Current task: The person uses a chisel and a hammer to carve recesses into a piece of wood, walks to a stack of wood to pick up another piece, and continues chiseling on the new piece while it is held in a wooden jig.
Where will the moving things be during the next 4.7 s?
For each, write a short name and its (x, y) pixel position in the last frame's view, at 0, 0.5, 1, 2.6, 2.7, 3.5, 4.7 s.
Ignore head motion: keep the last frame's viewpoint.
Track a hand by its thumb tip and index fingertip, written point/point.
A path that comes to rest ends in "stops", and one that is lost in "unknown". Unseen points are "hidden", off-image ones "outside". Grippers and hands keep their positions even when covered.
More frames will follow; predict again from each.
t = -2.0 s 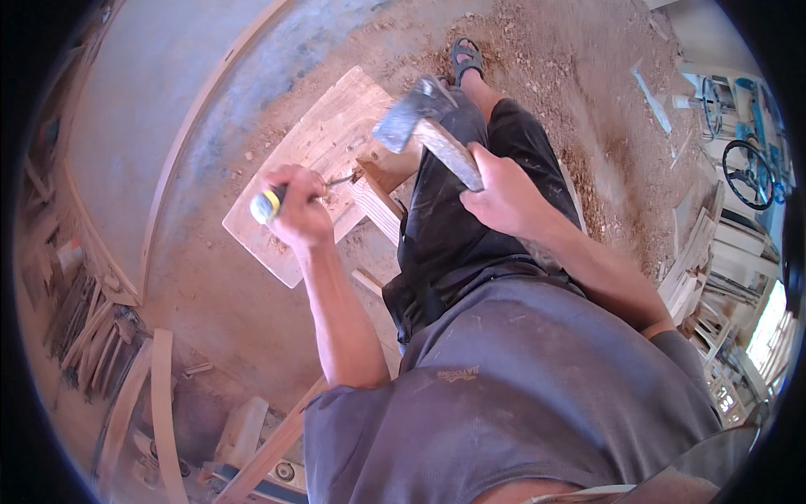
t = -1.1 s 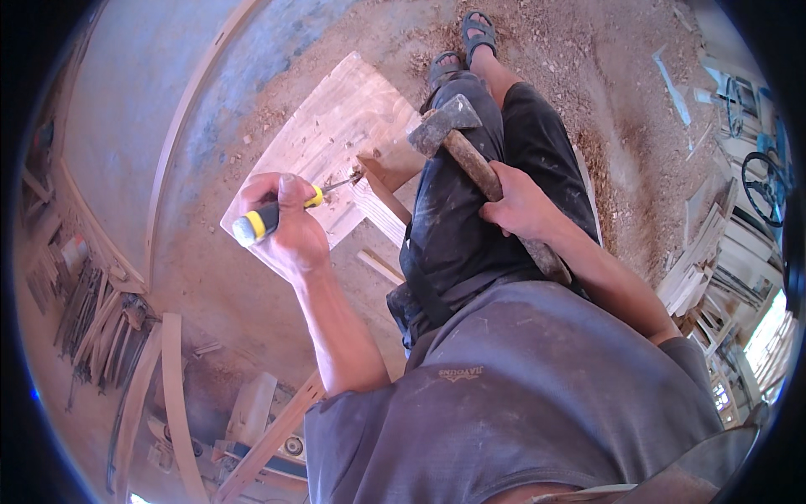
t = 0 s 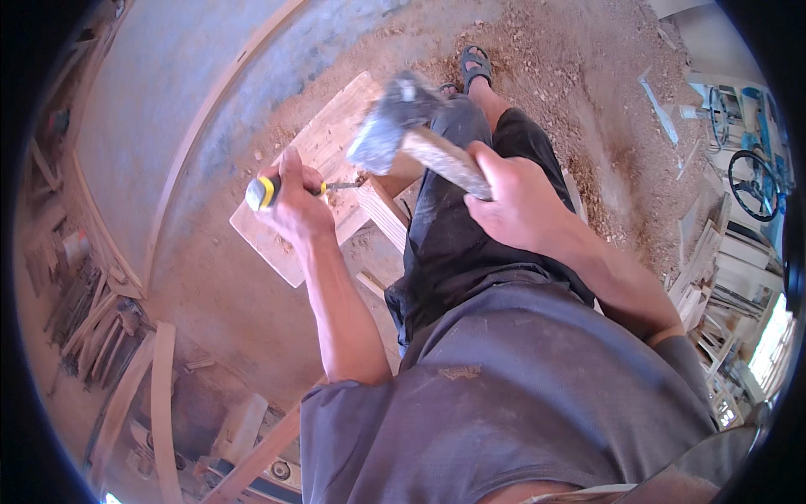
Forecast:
chisel with yellow and black handle: (296, 190) (305, 198) (304, 210) (292, 205) (294, 204) (287, 225) (314, 159)
hatchet-style hammer with wooden handle: (443, 157) (455, 153) (376, 67) (469, 191) (470, 191) (472, 193) (486, 163)
left hand: (288, 151)/(287, 168) (306, 167)/(304, 186) (304, 184)/(304, 202) (293, 181)/(287, 175) (298, 178)/(292, 173) (255, 225)/(255, 223) (284, 153)/(275, 162)
right hand: (475, 195)/(472, 166) (477, 195)/(479, 161) (411, 117)/(392, 59) (483, 219)/(483, 197) (483, 219)/(483, 198) (484, 220)/(481, 197) (486, 201)/(490, 175)

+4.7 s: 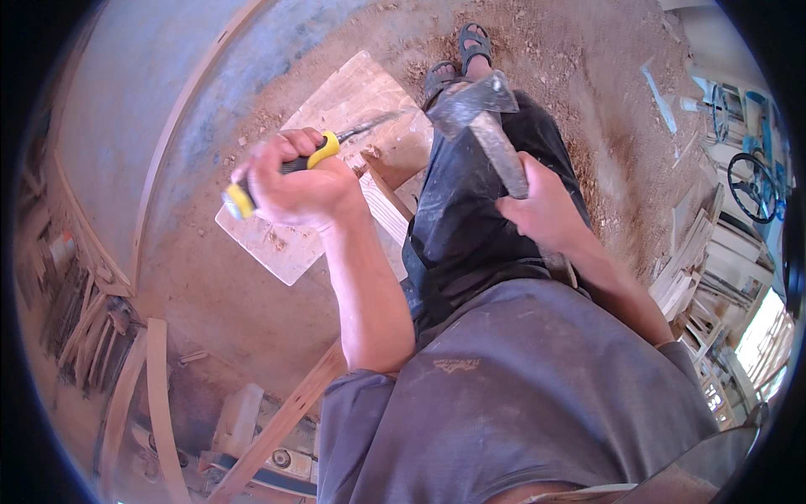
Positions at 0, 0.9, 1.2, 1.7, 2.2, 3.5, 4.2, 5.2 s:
chisel with yellow and black handle: (315, 152) (437, 213) (341, 199) (282, 226) (395, 177) (433, 124) stops
hatchet-style hammer with wooden handle: (504, 157) (521, 142) (503, 145) (436, 147) (426, 94) stops
left hand: (278, 146)/(268, 158) (475, 197)/(457, 206) (351, 174)/(344, 181) (302, 196)/(286, 185) (497, 227)/(512, 201) (403, 193)/(378, 203) stops
right hand: (503, 199)/(507, 170) (505, 179)/(512, 152) (490, 180)/(493, 155) (425, 165)/(432, 153) (379, 162)/(388, 165) (408, 152)/(405, 146) (402, 156)/(398, 153) (404, 160)/(400, 154)

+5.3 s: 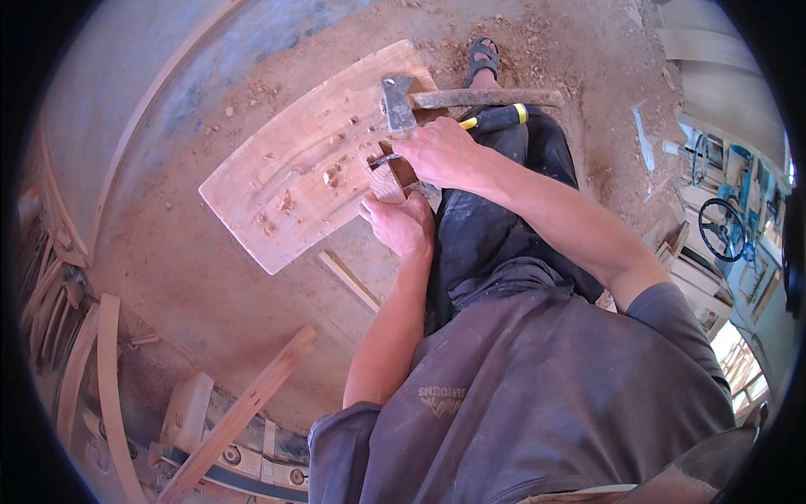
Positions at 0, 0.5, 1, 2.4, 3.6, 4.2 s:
chisel with yellow and black handle: (453, 131) (449, 129) (447, 128) (522, 82) (688, 108) hidden
left hand: (410, 192)/(379, 194) (408, 192)/(377, 195) (408, 187)/(371, 194) (382, 206)/(352, 206) (455, 211)/(427, 220) outside
right hand: (415, 157)/(412, 152) (409, 153)/(407, 151) (401, 162)/(403, 153) (476, 74)/(479, 83) (662, 76)/(660, 87) outside

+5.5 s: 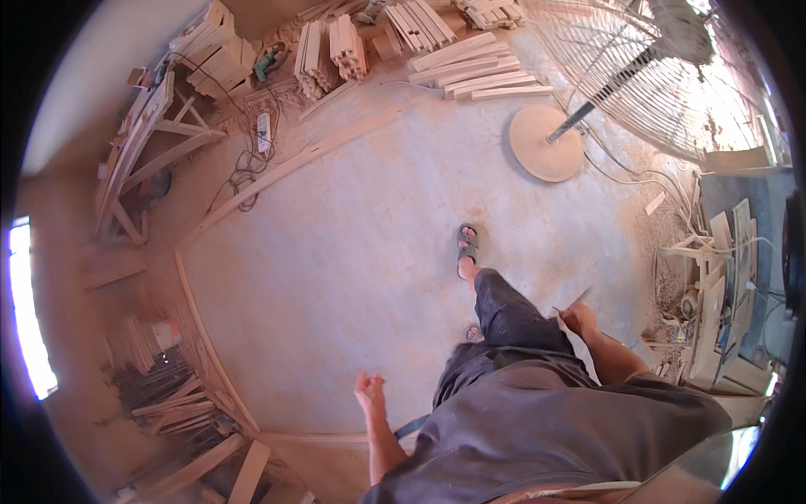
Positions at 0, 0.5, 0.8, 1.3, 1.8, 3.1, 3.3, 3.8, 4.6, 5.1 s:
chisel with yellow and black handle: (589, 331) (531, 156) (501, 142) (470, 117) (453, 116) (367, 56) (360, 99) (327, 239) (294, 244) (273, 304)
short wooden rails with tenons: (393, 38) (393, 38) (393, 38) (393, 38) (395, 39) (297, 11) (295, 35) (302, 126) (308, 115) hidden
left hand: (375, 371)/(366, 366) (346, 237)/(341, 242) (348, 127)/(344, 134) (388, 56)/(387, 65) (394, 53)/(397, 54) (305, 4)/(314, 3) (308, 33)/(315, 35) (304, 142)/(308, 140) (280, 121)/(293, 112) (276, 147)/(291, 137)
right hand: (567, 311)/(570, 316) (496, 144)/(507, 156) (484, 132)/(492, 145) (462, 114)/(464, 124) (449, 111)/(448, 122) (338, 38)/(345, 44) (329, 75)/(336, 83) (321, 204)/(323, 220) (300, 204)/(301, 217) (292, 273)/(299, 281)

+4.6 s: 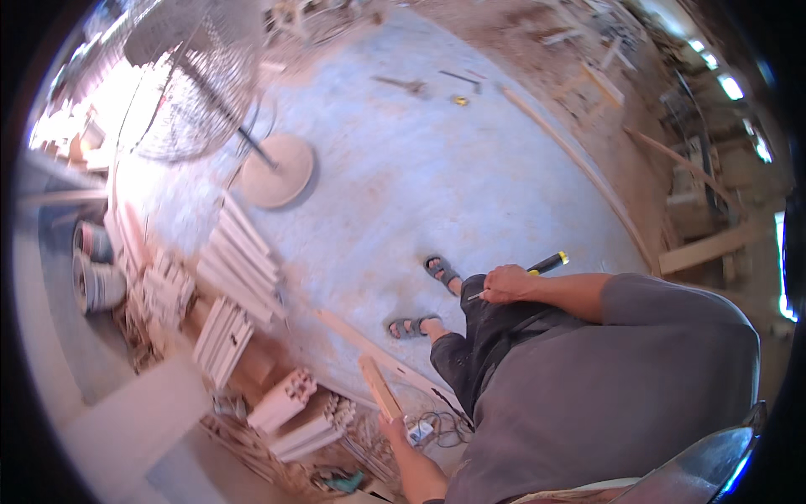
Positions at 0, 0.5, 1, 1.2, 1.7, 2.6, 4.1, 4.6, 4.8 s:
chisel with yellow and black handle: (519, 276) (581, 272) hidden hidden hidden (631, 111) (553, 33) (560, 17) (555, 17)
left hand: (402, 413)/(385, 409) (433, 392)/(413, 388) (448, 273)/(422, 264) (450, 271)/(430, 255) (420, 143)/(409, 144) (564, 40)/(561, 44) outside outside outside
right hand: (483, 297)/(491, 294) (537, 274)/(536, 271) (609, 303)/(605, 306) (593, 315)/(589, 320) (587, 255)/(585, 262) (613, 105)/(609, 109) (547, 37)/(545, 40) (558, 22)/(553, 24) (552, 23)/(547, 24)

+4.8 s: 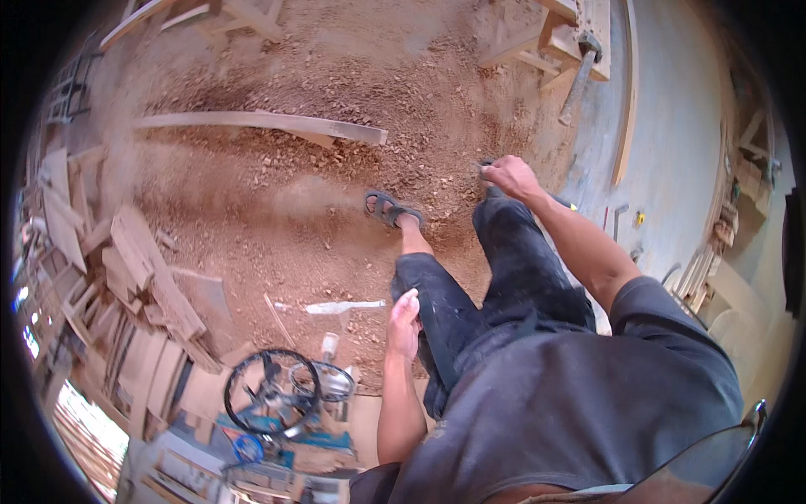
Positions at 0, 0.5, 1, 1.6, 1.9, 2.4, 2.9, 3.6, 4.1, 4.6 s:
chisel with yellow and black handle: (535, 189) (423, 164) (408, 156) (409, 151) (409, 149) (439, 150) (485, 127) stops
long curved wooden plank with tenon: (264, 121) (264, 121) (307, 128) (307, 129) (308, 129) (303, 131) (314, 146) (387, 209) (387, 219) hidden
left hand: (411, 299)/(416, 289) (352, 153)/(355, 154) (355, 134)/(360, 133) (356, 135)/(360, 134) (356, 135)/(362, 135) (355, 137)/(357, 136) (384, 178)/(390, 178) (360, 228)/(364, 195) (334, 194)/(355, 175) outside
right hand: (486, 169)/(494, 179) (402, 155)/(405, 164) (386, 147)/(389, 155) (386, 147)/(390, 156) (387, 147)/(392, 155) (409, 157)/(415, 161) (418, 162)/(417, 165) (521, 312)/(515, 292) (613, 308)/(608, 276) (482, 191)/(486, 161)

